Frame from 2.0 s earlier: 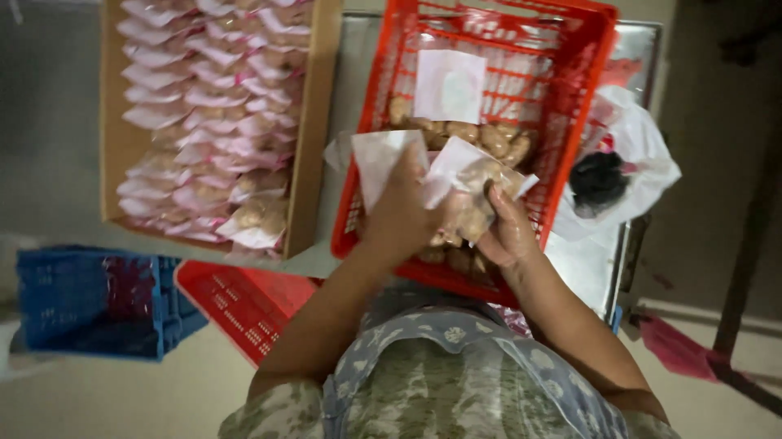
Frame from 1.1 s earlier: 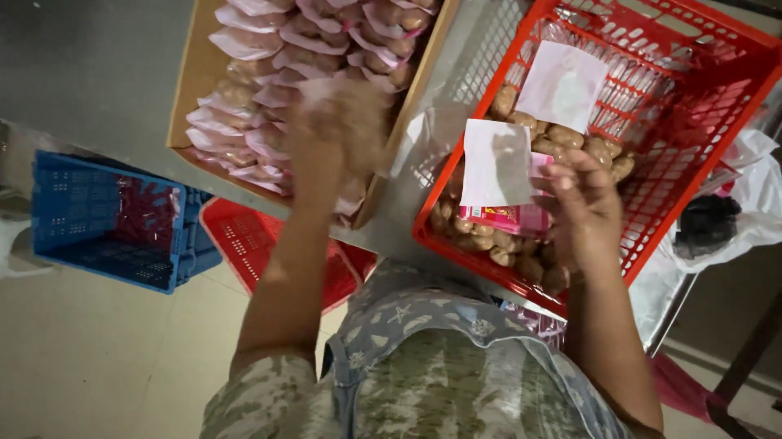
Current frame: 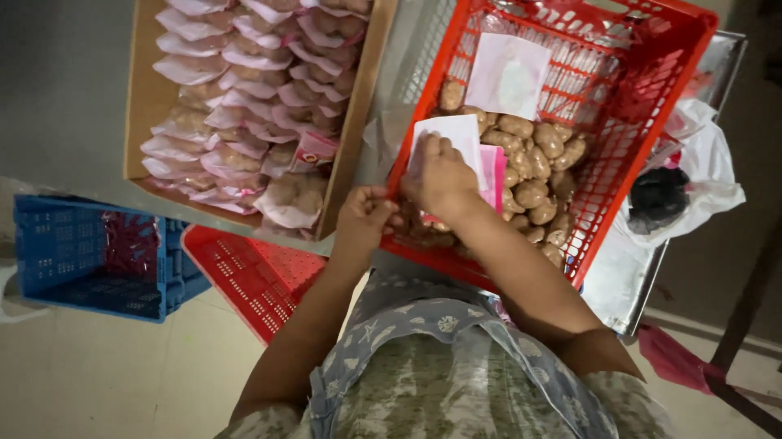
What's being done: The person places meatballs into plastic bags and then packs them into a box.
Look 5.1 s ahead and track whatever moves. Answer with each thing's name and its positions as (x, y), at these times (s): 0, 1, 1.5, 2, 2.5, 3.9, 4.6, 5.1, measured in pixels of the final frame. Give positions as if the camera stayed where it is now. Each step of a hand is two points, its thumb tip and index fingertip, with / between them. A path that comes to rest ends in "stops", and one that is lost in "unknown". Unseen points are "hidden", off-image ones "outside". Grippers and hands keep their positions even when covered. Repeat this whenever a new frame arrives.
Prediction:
pink-printed plastic bag: (447, 152) (467, 182) (459, 193) (485, 208) (481, 221) (463, 200) (528, 247) (557, 269)
stack of pink-printed plastic bags: (486, 177) (438, 165) (445, 162) (460, 175) (460, 175) (460, 175) (460, 175) (465, 186)
left hand: (390, 202)/(384, 193) (457, 183)/(449, 164) (430, 175)/(426, 157) (328, 122)/(322, 102) (344, 116)/(338, 112) (462, 258)/(458, 230) (502, 241)/(504, 235) (468, 168)/(471, 137)
right hand: (404, 177)/(432, 139) (520, 186)/(505, 164) (474, 187)/(474, 184) (503, 188)/(511, 205) (512, 200)/(511, 213) (472, 214)/(485, 219) (542, 246)/(556, 226) (595, 267)/(596, 242)

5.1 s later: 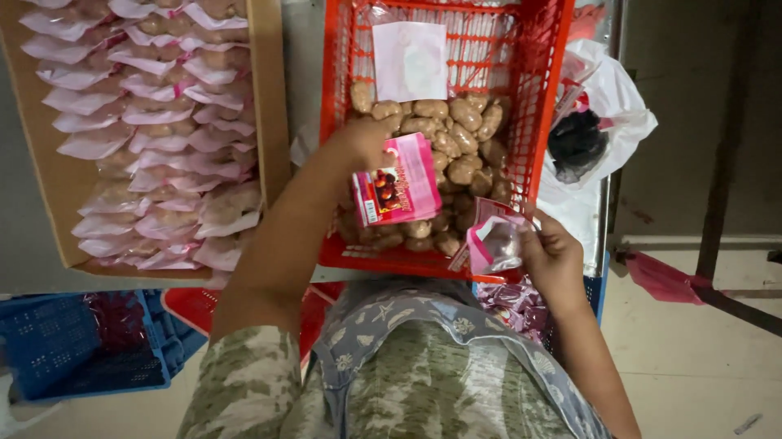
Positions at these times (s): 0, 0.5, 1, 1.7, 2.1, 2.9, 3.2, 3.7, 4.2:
pink-printed plastic bag: (495, 240) (514, 259) (504, 267) (480, 256) (475, 259) (505, 237) (503, 235) (504, 230) (507, 237)
stack of pink-printed plastic bags: (396, 180) (398, 191) (423, 48) (415, 48) stops
string of wrapped brown meatballs: hidden hidden (414, 128) (413, 122) (383, 113) (435, 80) (452, 148) (438, 144) (431, 119)
left hand: (395, 162)/(391, 130) (395, 175)/(388, 149) (395, 52)/(390, 55) (412, 141)/(409, 127) (393, 116)/(391, 114) (437, 108)/(444, 116) (436, 161)/(448, 123) (423, 176)/(432, 145) (422, 126)/(418, 133)
right hand: (527, 229)/(522, 205) (538, 243)/(531, 225) (530, 251)/(526, 258) (508, 241)/(505, 238) (507, 248)/(508, 231) (543, 223)/(542, 206) (539, 220)/(531, 233) (547, 217)/(548, 197) (547, 224)/(548, 204)

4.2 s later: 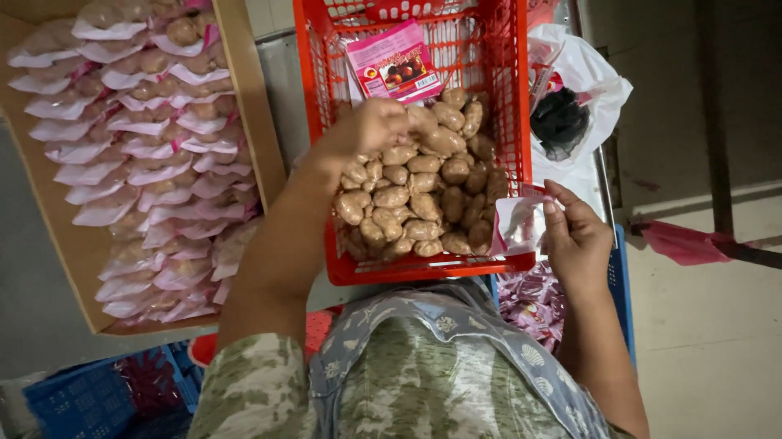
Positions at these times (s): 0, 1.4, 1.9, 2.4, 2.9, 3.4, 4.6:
pink-printed plastic bag: (518, 223) (453, 182) (449, 186) (446, 176) (440, 161) (430, 162) (435, 180)
string of wrapped brown meatballs: (422, 124) (457, 184) (445, 188) (435, 192) (431, 181) (428, 170) (421, 164)
left hand: (415, 133)/(412, 141) (443, 202)/(430, 225) (450, 203)/(446, 201) (437, 229)/(445, 181) (416, 180)/(420, 144) (411, 181)/(407, 152) (422, 189)/(419, 150)
right hand: (554, 203)/(551, 184) (483, 140)/(471, 132) (456, 158)/(445, 158) (449, 159)/(441, 153) (430, 169)/(423, 160) (472, 155)/(473, 122) (415, 212)/(423, 184)

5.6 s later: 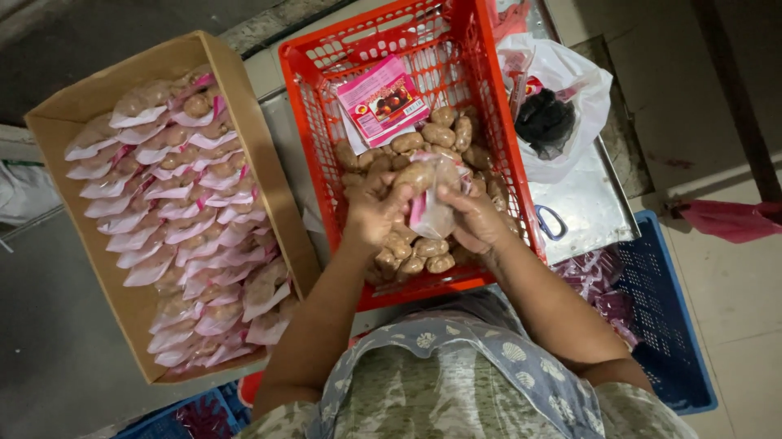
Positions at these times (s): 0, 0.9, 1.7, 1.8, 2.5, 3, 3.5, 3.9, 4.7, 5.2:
pink-printed plastic bag: (431, 198) (432, 206) (441, 211) (441, 210) (439, 204) (443, 194) (434, 193) (444, 182) (445, 174) (435, 180)
string of wrapped brown meatballs: (425, 183) (434, 192) (440, 189) (441, 188) (441, 189) (445, 181) (436, 188) (448, 179) (443, 177) (438, 180)
left hand: (417, 183)/(409, 175) (415, 182)/(411, 166) (406, 221)/(437, 203) (406, 221)/(434, 212) (414, 222)/(413, 212) (427, 212)/(420, 201) (407, 184)/(396, 144) (395, 150)/(396, 143) (414, 147)/(413, 145) (412, 156)/(408, 144)
right hand: (436, 186)/(434, 171) (445, 175)/(436, 168) (448, 178)/(441, 179) (448, 177)/(441, 177) (447, 173)/(433, 169) (453, 166)/(441, 160) (451, 181)/(445, 149) (467, 175)/(447, 147) (461, 160)/(446, 154) (465, 151)/(426, 153)

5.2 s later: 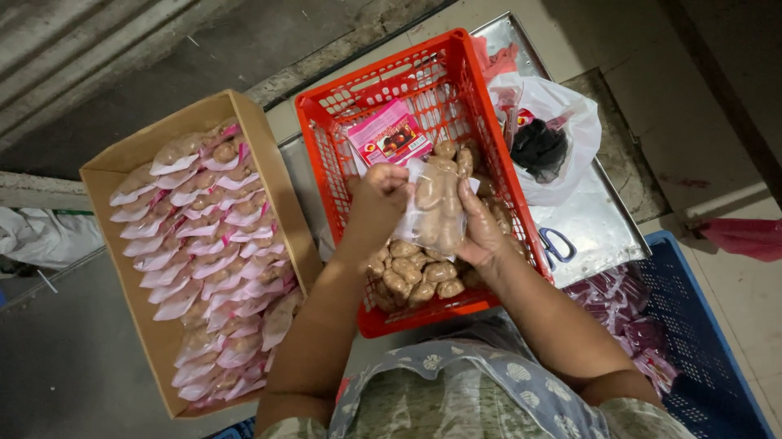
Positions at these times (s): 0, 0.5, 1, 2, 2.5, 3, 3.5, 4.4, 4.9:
pink-printed plastic bag: (434, 207) (432, 215) (404, 208) (419, 215) (390, 256) (224, 305) (288, 340) (286, 355) (286, 355)
pink-printed plastic bag: hidden hidden hidden hidden hidden hidden hidden (385, 133) (415, 103)
string of wrapped brown meatballs: (436, 207) (430, 213) (408, 207) (419, 222) (386, 260) (227, 305) hidden hidden (292, 352)
left hand: (411, 186)/(407, 176) (416, 189)/(406, 201) (390, 177)/(392, 187) (403, 197)/(380, 189) (365, 240)/(362, 244) (199, 298)/(201, 307) (275, 323)/(268, 326) (312, 302)/(311, 295) (353, 281)/(352, 274)
right hand: (459, 179)/(425, 184) (475, 170)/(418, 179) (490, 192)/(417, 183) (428, 207)/(420, 201) (383, 239)/(381, 233) (446, 198)/(449, 192) (422, 169)/(424, 162) (386, 165)/(393, 163) (437, 104)/(437, 103)

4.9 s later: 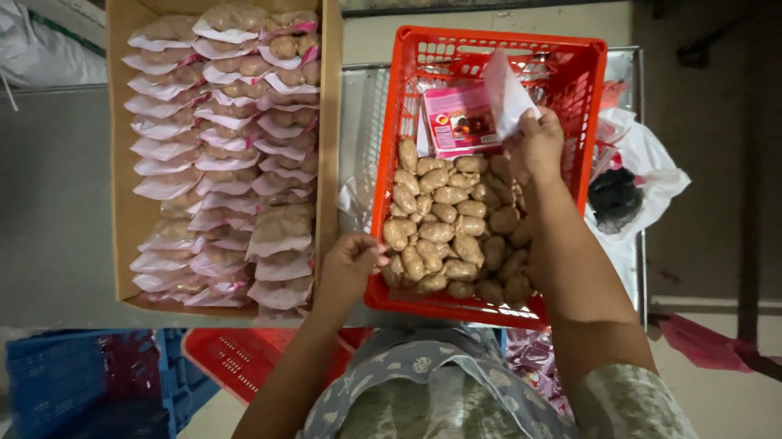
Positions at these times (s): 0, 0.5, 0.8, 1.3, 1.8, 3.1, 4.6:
pink-printed plastic bag: (507, 98) (464, 206) (463, 204) (478, 254) (473, 272) (565, 262) (553, 200)
left hand: (377, 250)/(377, 242) (446, 215)/(439, 194) (438, 214)/(438, 197) (461, 290)/(463, 271) (466, 273)/(464, 267) (439, 248)/(433, 231) (450, 211)/(459, 202)
right hand: (529, 110)/(528, 109) (497, 217)/(496, 202) (530, 226)/(519, 224) (470, 249)/(474, 257) (479, 273)/(483, 281) (619, 263)/(618, 247) (589, 193)/(587, 181)

